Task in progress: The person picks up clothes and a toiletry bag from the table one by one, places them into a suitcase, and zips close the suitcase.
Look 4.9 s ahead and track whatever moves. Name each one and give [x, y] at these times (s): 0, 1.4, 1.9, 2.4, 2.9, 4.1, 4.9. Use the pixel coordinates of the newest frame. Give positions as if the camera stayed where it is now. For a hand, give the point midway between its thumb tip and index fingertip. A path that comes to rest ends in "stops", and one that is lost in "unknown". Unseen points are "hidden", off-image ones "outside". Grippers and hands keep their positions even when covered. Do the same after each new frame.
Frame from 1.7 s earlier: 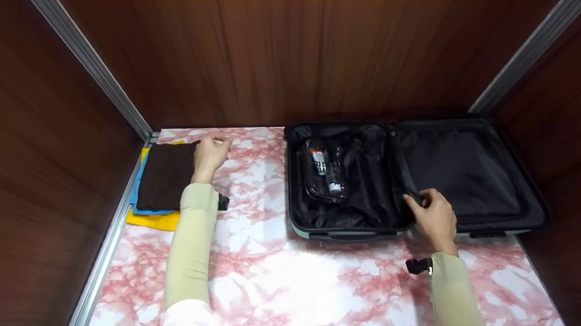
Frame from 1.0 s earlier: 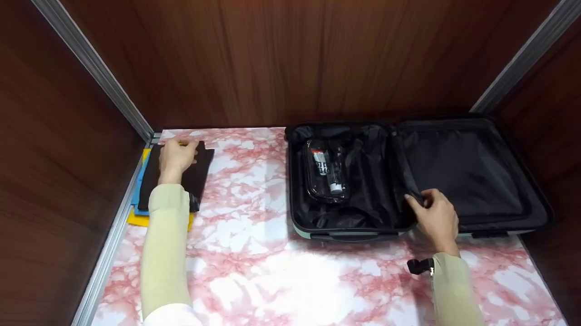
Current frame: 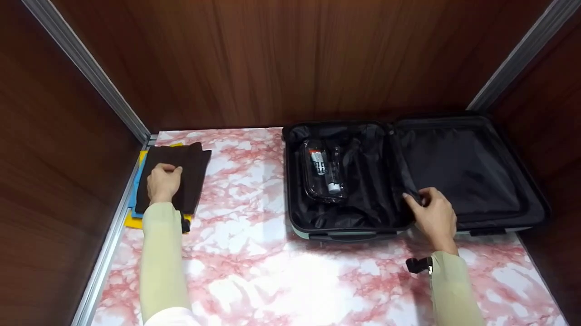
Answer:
left hand: [181, 165] [143, 195] [143, 202] [144, 204] [147, 204] [158, 205] [170, 206]

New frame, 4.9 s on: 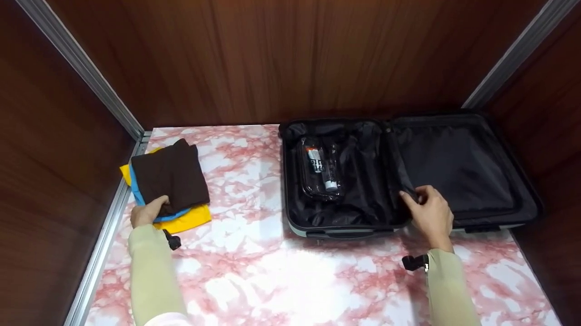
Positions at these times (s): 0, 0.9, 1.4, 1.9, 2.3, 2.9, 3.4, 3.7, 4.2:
stack of folded brown, blue and yellow clothes: [169, 182] [174, 179] [174, 175] [173, 171] [171, 165] [172, 157] [174, 149] [175, 145] [179, 135]
left hand: [165, 204] [167, 191] [169, 185] [166, 178] [166, 168] [167, 156] [165, 148] [168, 142] [168, 134]

